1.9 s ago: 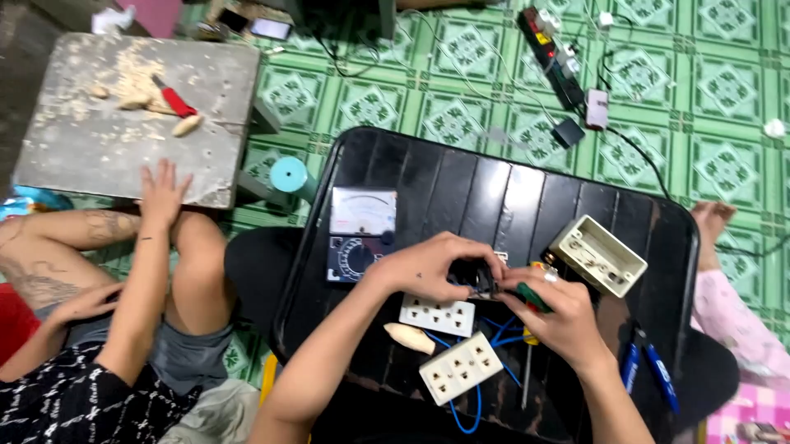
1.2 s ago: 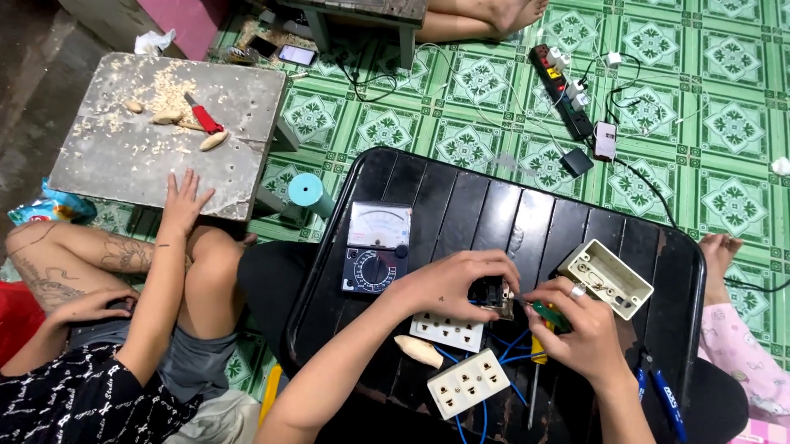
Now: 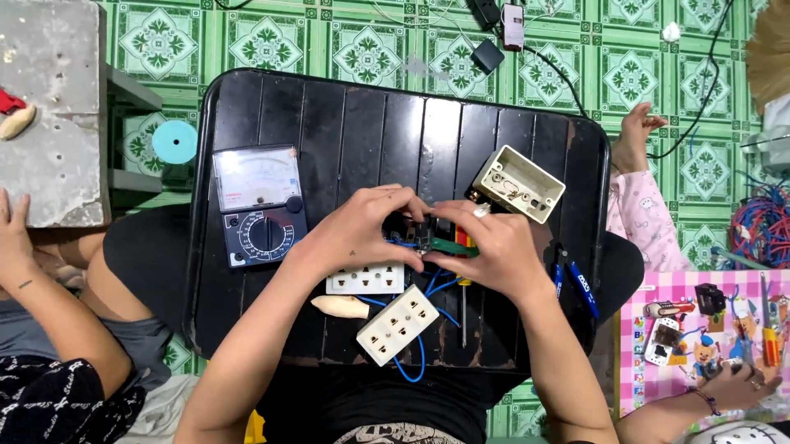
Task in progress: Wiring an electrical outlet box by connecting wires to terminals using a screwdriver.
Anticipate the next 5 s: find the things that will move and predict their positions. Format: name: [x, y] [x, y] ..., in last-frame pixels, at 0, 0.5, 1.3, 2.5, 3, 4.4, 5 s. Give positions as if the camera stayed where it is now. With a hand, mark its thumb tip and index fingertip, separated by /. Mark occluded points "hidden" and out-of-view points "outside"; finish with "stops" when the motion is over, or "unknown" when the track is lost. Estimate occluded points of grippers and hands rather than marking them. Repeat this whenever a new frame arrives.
green-handled screwdriver: [447, 247] [453, 241] [468, 234] [452, 251] [604, 230] [591, 228] [523, 230]
cream outlet plate with black terminals and blue wires: [412, 232] [415, 246] [410, 253] [410, 246] [421, 229] [420, 222] [433, 222]
small black socket module: [421, 231] [431, 233] [430, 238] hidden [550, 206] hidden hidden
left hand: [427, 269]/[416, 222] [419, 229]/[424, 224] [419, 242]/[423, 226] [419, 247]/[432, 225] [427, 252]/[435, 208] [404, 244]/[411, 206] [408, 247]/[426, 200]
right hand: [431, 250]/[434, 213] [449, 246]/[431, 216] [441, 253]/[441, 235] [435, 259]/[429, 235] [537, 228]/[560, 189] [572, 228]/[582, 205] [498, 235]/[515, 212]

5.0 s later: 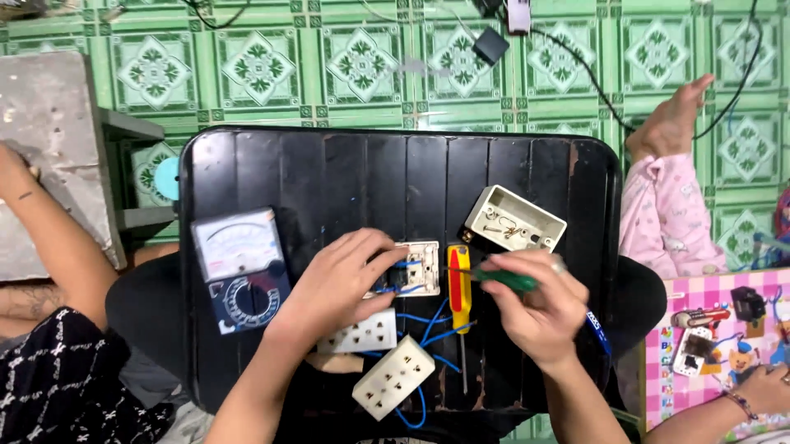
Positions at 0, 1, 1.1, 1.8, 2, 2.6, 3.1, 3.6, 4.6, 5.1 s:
green-handled screwdriver: [506, 279] [435, 303] [436, 301] [421, 306] [409, 314] [426, 313] [416, 322] [413, 328] [402, 332] [421, 317]
cream outlet plate with black terminals and blue wires: [412, 269] [408, 304] [408, 303] [407, 304] [407, 303] [409, 306] stops
left hand: [389, 295]/[403, 248] [394, 321]/[400, 283] [393, 320]/[400, 285] [400, 321]/[411, 277] [403, 321]/[411, 278] [401, 325]/[411, 278] [402, 326]/[406, 283] [406, 325]/[405, 285] [404, 320]/[412, 277] [403, 322]/[414, 282]
right hand: [480, 282]/[496, 260] [423, 296]/[424, 287] [426, 291]/[427, 284] [415, 295]/[409, 295] [411, 304]/[396, 305] [423, 306]/[417, 309] [415, 314]/[408, 315] [418, 314]/[404, 319] [417, 323]/[398, 333] [422, 311]/[418, 309]

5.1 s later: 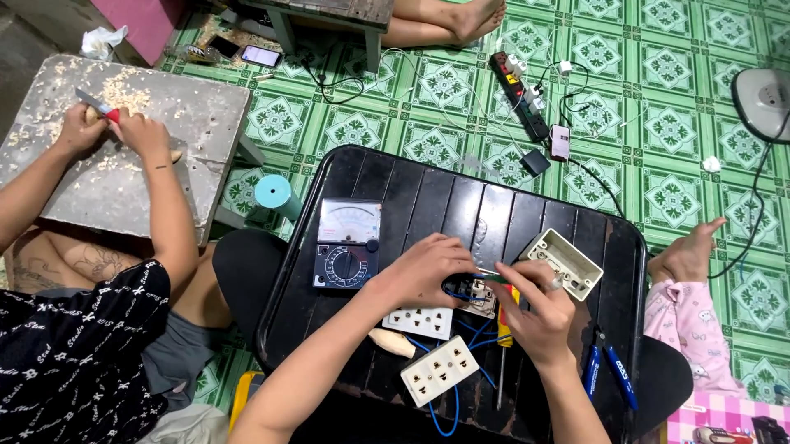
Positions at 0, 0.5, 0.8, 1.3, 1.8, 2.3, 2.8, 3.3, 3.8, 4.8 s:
green-handled screwdriver: [495, 277] [493, 278] [492, 275] [513, 279] [534, 283] [502, 289] [489, 289] [490, 288] [486, 286] [492, 281]
left hand: [462, 305]/[476, 273] [461, 309]/[477, 275] [461, 308]/[472, 272] [463, 304]/[475, 272] [453, 299]/[482, 258] [454, 305]/[485, 251] [456, 306]/[488, 260] [449, 301]/[476, 271] [449, 306]/[460, 270] [454, 300]/[462, 267]
right hand: [493, 278]/[498, 264] [493, 276]/[497, 267] [492, 273]/[497, 262] [489, 271]/[484, 269] [533, 286]/[528, 260] [482, 281]/[484, 279] [477, 288]/[489, 287] [481, 289]/[485, 275] [473, 281]/[482, 279] [476, 276]/[477, 270]

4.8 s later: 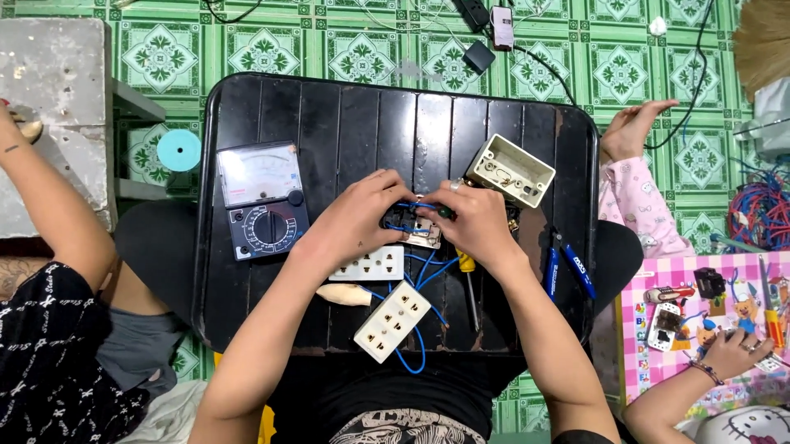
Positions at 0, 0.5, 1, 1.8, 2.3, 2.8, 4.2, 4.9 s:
green-handled screwdriver: [443, 211] [517, 222] [560, 208] [540, 200] [477, 224] [464, 217] [458, 204] [453, 206]
left hand: [404, 241]/[407, 203] [403, 238]/[410, 201] [408, 239]/[412, 200] [405, 236]/[418, 197] [409, 239]/[408, 204] [408, 243]/[419, 206] [411, 242]/[427, 204] [407, 242]/[427, 202]
right hand: [426, 209]/[425, 202] [495, 221]/[497, 217] [537, 199]/[532, 197] [520, 175]/[513, 174] [455, 243]/[443, 234] [462, 219]/[472, 207] [458, 205]/[475, 189] [445, 211]/[461, 182]

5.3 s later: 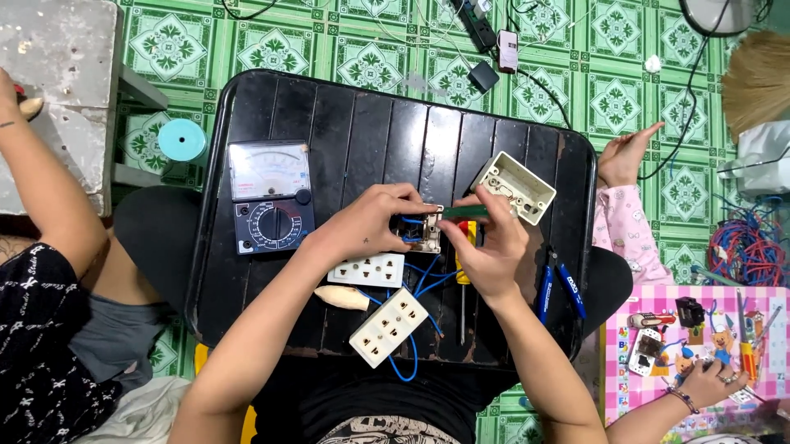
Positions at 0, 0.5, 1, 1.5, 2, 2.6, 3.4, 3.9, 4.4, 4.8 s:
green-handled screwdriver: [462, 212] [466, 208] [469, 209] [464, 218] [466, 211] [469, 215] [479, 212] [469, 204] [472, 217] [474, 221]
left hand: [408, 249]/[432, 210] [413, 248]/[432, 211] [412, 248]/[432, 210] [413, 247]/[432, 207] [413, 249]/[431, 208] [414, 248]/[430, 212] [414, 249]/[430, 213] [412, 247]/[427, 212] [414, 247]/[429, 212] [412, 249]/[438, 186]
right hand: [443, 219]/[482, 181] [441, 215]/[489, 175] [442, 213]/[493, 178] [429, 217]/[454, 188] [429, 212]/[439, 199] [427, 216]/[443, 189] [440, 212]/[451, 188] [434, 214]/[457, 182] [431, 216]/[456, 185] [435, 218]/[460, 179]

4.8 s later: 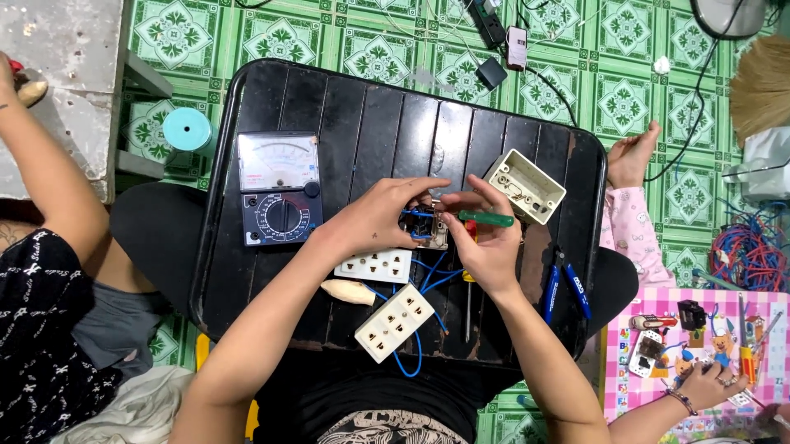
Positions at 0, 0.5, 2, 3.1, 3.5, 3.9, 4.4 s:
green-handled screwdriver: [483, 218] [456, 220] [445, 229] [502, 226] [468, 231] [462, 239] [460, 245]
left hand: [418, 245]/[447, 182] [420, 243]/[448, 177] [414, 236]/[441, 206] [428, 238]/[449, 202] [429, 235]/[455, 204] [425, 244]/[444, 223] [420, 242]/[436, 231]
right hand: [443, 214]/[470, 175] [446, 215]/[438, 204] [437, 241]/[448, 210] [477, 228]/[484, 219] [448, 235]/[456, 224] [443, 237]/[449, 228] [443, 242]/[447, 231]

